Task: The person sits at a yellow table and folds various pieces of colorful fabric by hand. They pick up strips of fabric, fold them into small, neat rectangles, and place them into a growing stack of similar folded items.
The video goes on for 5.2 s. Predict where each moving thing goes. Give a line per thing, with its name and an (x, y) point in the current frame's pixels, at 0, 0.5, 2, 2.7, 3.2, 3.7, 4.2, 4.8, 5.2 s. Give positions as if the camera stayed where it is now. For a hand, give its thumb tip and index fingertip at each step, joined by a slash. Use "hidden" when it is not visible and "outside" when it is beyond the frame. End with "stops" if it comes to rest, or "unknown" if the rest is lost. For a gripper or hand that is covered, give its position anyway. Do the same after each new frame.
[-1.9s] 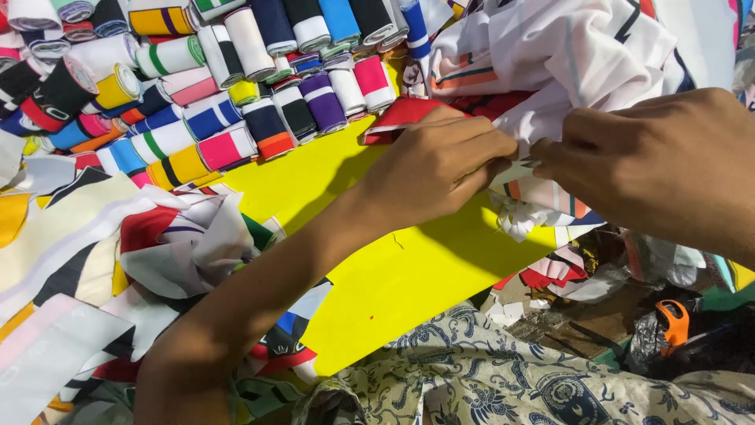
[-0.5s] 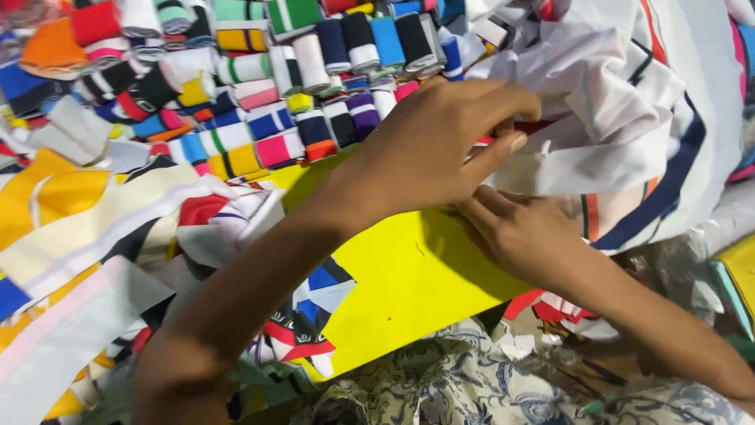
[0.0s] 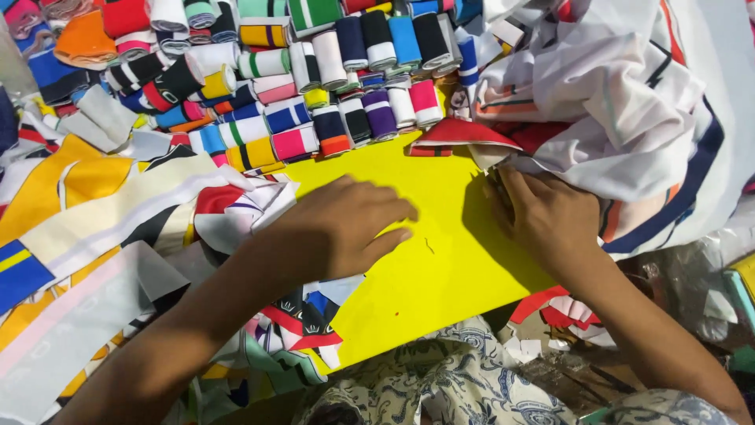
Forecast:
red fabric roll: hidden hidden hidden (104, 189) (104, 189) (104, 188) (41, 175) (305, 172) (303, 177)
small thread snips: (491, 178) hidden (492, 204) stops
bunch of loose colorful fabric strips: (112, 242) (112, 242) (52, 333) (54, 324) (68, 330) (80, 318) (88, 302) stops
left hand: (402, 238)/(410, 221) (254, 264)/(262, 245) (175, 255)/(149, 244) (123, 212)/(80, 202) (114, 192)/(50, 191) (105, 185)/(68, 184) (48, 179)/outside (311, 189)/(298, 158) (305, 192)/(300, 168)
right hand: (498, 197)/(505, 176) (453, 205)/(454, 192) (220, 289)/(172, 258) (239, 279)/(208, 255) (231, 274)/(201, 249) (231, 272)/(204, 247) (189, 218)/(196, 208) (325, 175)/(307, 154) (327, 185)/(303, 153)

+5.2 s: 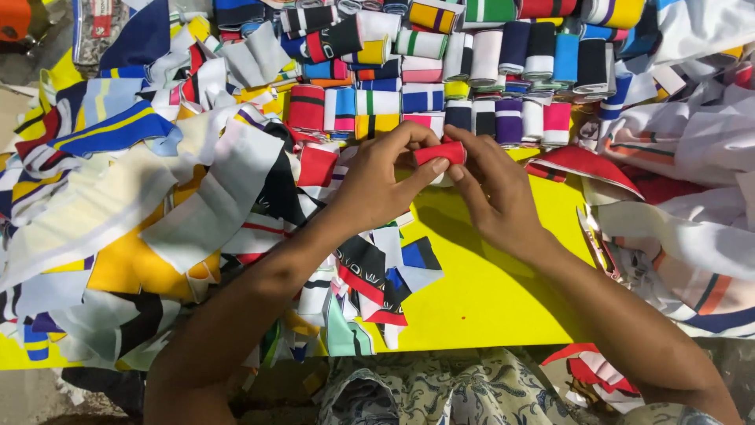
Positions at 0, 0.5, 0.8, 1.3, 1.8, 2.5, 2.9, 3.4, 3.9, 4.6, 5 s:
red fabric roll: (439, 155) (434, 167) (439, 161) (430, 145) (441, 158) (466, 164) (559, 126) (610, 147) (584, 122) stops
white garment with orange and navy stripes: (687, 207) (687, 207) (687, 207) (687, 207) (687, 207) (687, 207) (687, 207) outside outside stops
left hand: (447, 169)/(440, 145) (450, 180)/(445, 152) (445, 176)/(450, 150) (445, 166)/(434, 127) (441, 163)/(442, 137) (448, 183)/(451, 153) (494, 215)/(506, 185) (546, 230)/(564, 205) (552, 221)/(571, 204) (527, 188)/(565, 166) (525, 189)/(553, 170)
right hand: (457, 169)/(447, 132) (457, 175)/(440, 139) (469, 171)/(468, 158) (449, 179)/(452, 153) (448, 175)/(449, 148) (465, 175)/(479, 138) (564, 133)/(571, 100) (617, 143)/(610, 121) (589, 116)/(621, 106) (580, 127)/(587, 112) (602, 125)/(594, 117)

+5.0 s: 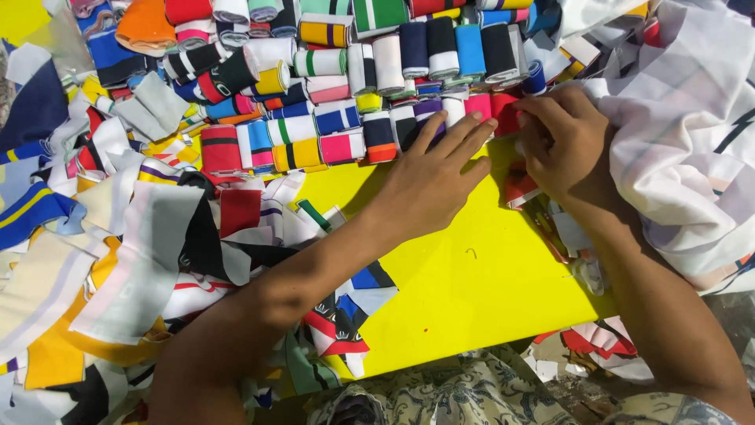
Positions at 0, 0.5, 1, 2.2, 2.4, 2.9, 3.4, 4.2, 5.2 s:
blue fabric roll with white stripe: (533, 77) (532, 77) (579, 64) (440, 142) (435, 146) (432, 148) (428, 147) (431, 168) (436, 165)
left hand: (463, 193)/(486, 169) (478, 191)/(495, 165) (490, 185)/(504, 164) (441, 168)/(437, 140) (437, 170)/(432, 146) (434, 168)/(431, 149) (433, 163)/(435, 156) (434, 182)/(435, 172) (433, 184)/(433, 175)
right hand: (525, 115)/(515, 107) (537, 99)/(529, 94) (588, 75)/(603, 86) (448, 162)/(454, 132) (443, 166)/(446, 136) (454, 160)/(459, 132) (446, 164)/(454, 134) (424, 198)/(424, 145) (442, 196)/(443, 138)

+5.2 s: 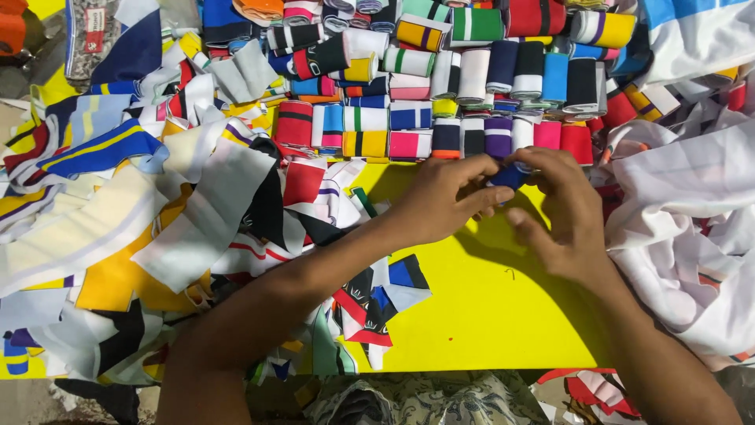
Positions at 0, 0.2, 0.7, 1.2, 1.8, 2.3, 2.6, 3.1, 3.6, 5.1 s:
blue fabric roll with white stripe: (510, 177) (511, 181) (611, 142) (576, 143) stops
bunch of loose colorful fabric strips: (159, 224) (159, 224) (159, 224) (159, 224) (159, 224) (159, 224) (114, 251) (146, 225) (146, 208) (160, 225)
left hand: (506, 194)/(504, 186) (512, 193)/(507, 183) (531, 235)/(529, 218) (524, 211)/(543, 192) (516, 208)/(532, 200) (316, 171)/(306, 177) (261, 207)/(237, 196) (253, 114)/(204, 93) (245, 97)/(222, 111) (397, 160)/(383, 155)
right hand: (508, 208)/(523, 153) (523, 187)/(532, 146) (622, 137)/(640, 117) (588, 135)/(600, 127) (582, 149)/(572, 134) (535, 191)/(537, 164) (396, 213)/(390, 192) (298, 234)/(297, 214) (290, 237)/(281, 210) (433, 153)/(432, 138)

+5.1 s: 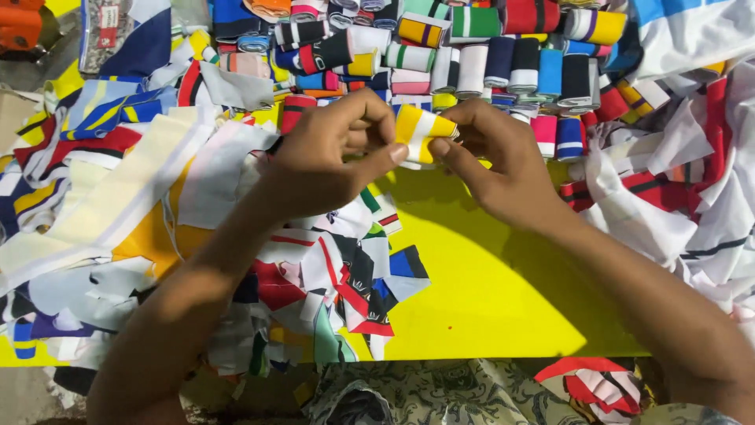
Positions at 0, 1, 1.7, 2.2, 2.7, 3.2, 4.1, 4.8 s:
yellow fabric roll with white stripe: (422, 135) (412, 152) (414, 146) (398, 140) (409, 147) (410, 146) (413, 153) (410, 136)
left hand: (402, 149)/(388, 145) (406, 156)/(410, 156) (408, 153)/(413, 142) (405, 145)/(410, 127) (408, 160)/(410, 134) (401, 158)/(408, 132) (392, 163)/(405, 138) (399, 154)/(407, 133)
right hand: (436, 143)/(435, 130) (434, 161)/(425, 151) (432, 160)/(427, 125) (415, 184)/(416, 115) (432, 165)/(436, 144) (437, 164)/(431, 145) (440, 155)/(425, 141) (428, 148)/(414, 139)

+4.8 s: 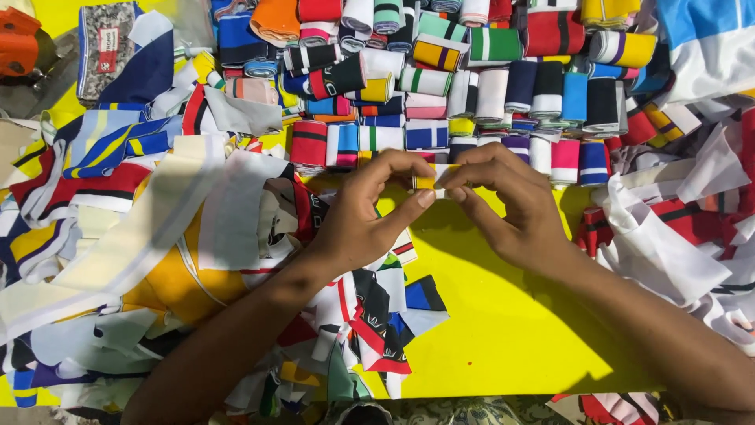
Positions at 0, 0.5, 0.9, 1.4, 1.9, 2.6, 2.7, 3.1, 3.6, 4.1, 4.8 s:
yellow fabric roll with white stripe: (438, 178) (436, 185) (437, 192) (441, 195) (439, 194) (446, 199) (447, 199) (441, 191) (465, 210) (731, 92) (636, 167)
left hand: (428, 200)/(434, 175) (430, 199)/(430, 173) (431, 202)/(430, 180) (438, 209)/(440, 186) (436, 208)/(440, 183) (409, 195)/(435, 185) (413, 195)/(441, 186) (434, 206)/(439, 172) (455, 231)/(454, 205) (471, 292)/(482, 269) (551, 239)/(578, 219)
right hand: (456, 190)/(443, 182) (450, 198)/(441, 163) (450, 202)/(445, 177) (448, 209)/(448, 181) (459, 197)/(446, 179) (477, 193)/(454, 199) (477, 196)/(452, 199) (462, 197)/(448, 177) (465, 222)/(454, 198) (754, 93)/outside (652, 162)/(658, 145)

